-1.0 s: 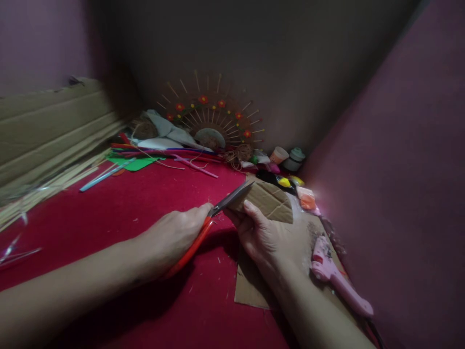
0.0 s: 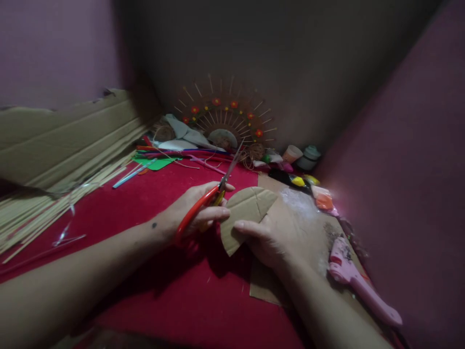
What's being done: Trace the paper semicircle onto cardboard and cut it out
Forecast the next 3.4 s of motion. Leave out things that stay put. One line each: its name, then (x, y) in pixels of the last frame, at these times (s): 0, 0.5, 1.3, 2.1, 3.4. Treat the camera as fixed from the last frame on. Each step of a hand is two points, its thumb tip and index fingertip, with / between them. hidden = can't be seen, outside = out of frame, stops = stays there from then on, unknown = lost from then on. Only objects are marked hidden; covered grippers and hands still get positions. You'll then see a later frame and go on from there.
cardboard semicircle: (246, 215) (241, 232) (258, 220) (258, 222) (257, 226)
left hand: (233, 213)/(232, 197) (231, 207)/(231, 191) (224, 216)/(227, 210) unknown
right hand: (235, 225)/(233, 203) (243, 218)/(235, 205) (259, 200)/(255, 197) (256, 208)/(256, 197) (256, 204)/(254, 200)

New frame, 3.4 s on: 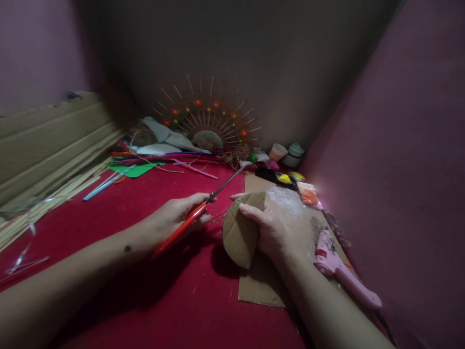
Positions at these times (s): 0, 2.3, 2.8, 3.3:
red-handled scissors: (204, 204) (199, 207) (200, 215) (200, 222)
left hand: (211, 217)/(211, 213) (205, 224)/(204, 221) unknown
right hand: (240, 206)/(238, 202) (240, 201)/(244, 204) (236, 209)/(236, 206) (234, 211)/(231, 208)

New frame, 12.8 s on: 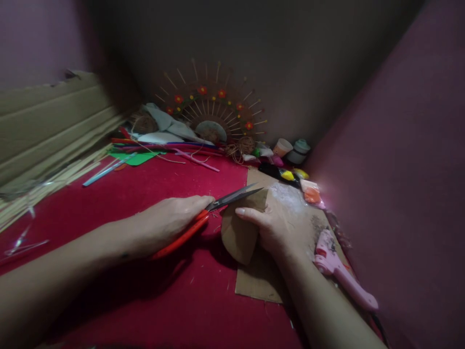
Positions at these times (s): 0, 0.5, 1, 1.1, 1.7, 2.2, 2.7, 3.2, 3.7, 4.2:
red-handled scissors: hidden hidden (202, 201) (203, 202) (206, 213) (204, 204) (201, 195) (205, 210) (204, 201) (202, 193)
right hand: (236, 211)/(237, 197) (235, 212)/(235, 202) (236, 210)/(236, 206) (236, 210)/(236, 206) (234, 216)/(233, 206) (233, 216)/(233, 205) (235, 212)/(236, 207) (233, 216)/(233, 205) (233, 217)/(232, 207) (234, 213)/(235, 209)

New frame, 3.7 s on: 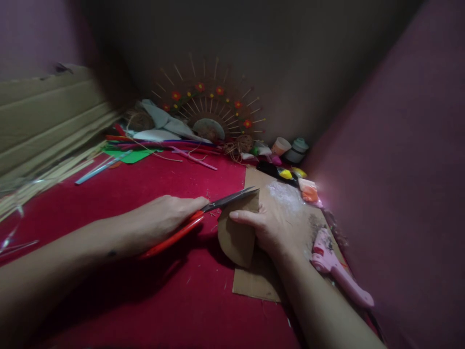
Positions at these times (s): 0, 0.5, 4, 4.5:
red-handled scissors: (201, 200) (199, 192) (201, 214) (197, 192)
cardboard semicircle: (238, 228) (238, 227) (236, 241) (237, 230)
right hand: (230, 216)/(229, 206) (231, 212)/(232, 207) (225, 223)/(221, 219) (235, 209)/(231, 209)

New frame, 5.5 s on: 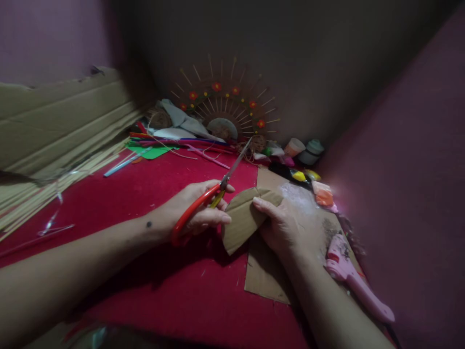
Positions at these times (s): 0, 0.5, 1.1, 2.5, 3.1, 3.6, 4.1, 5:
red-handled scissors: (217, 189) (216, 187) (220, 189) (220, 194) (222, 204) (221, 204) (215, 189) (220, 201)
cardboard semicircle: (246, 215) (251, 208) (256, 204) (271, 192) (279, 191) (277, 192) (276, 191) (273, 190)
left hand: (234, 217)/(232, 193) (233, 214)/(232, 189) (234, 218)/(232, 197) (220, 207)/(228, 193) (217, 213)/(229, 196) (214, 213)/(224, 203) (214, 203)/(218, 194) (216, 211)/(224, 201)
right hand: (251, 200)/(249, 195) (238, 216)/(230, 205) (244, 206)/(236, 200) (255, 197)/(248, 194) (258, 192)/(258, 186) (256, 192)/(256, 189) (257, 192)/(255, 194) (253, 195)/(253, 194)

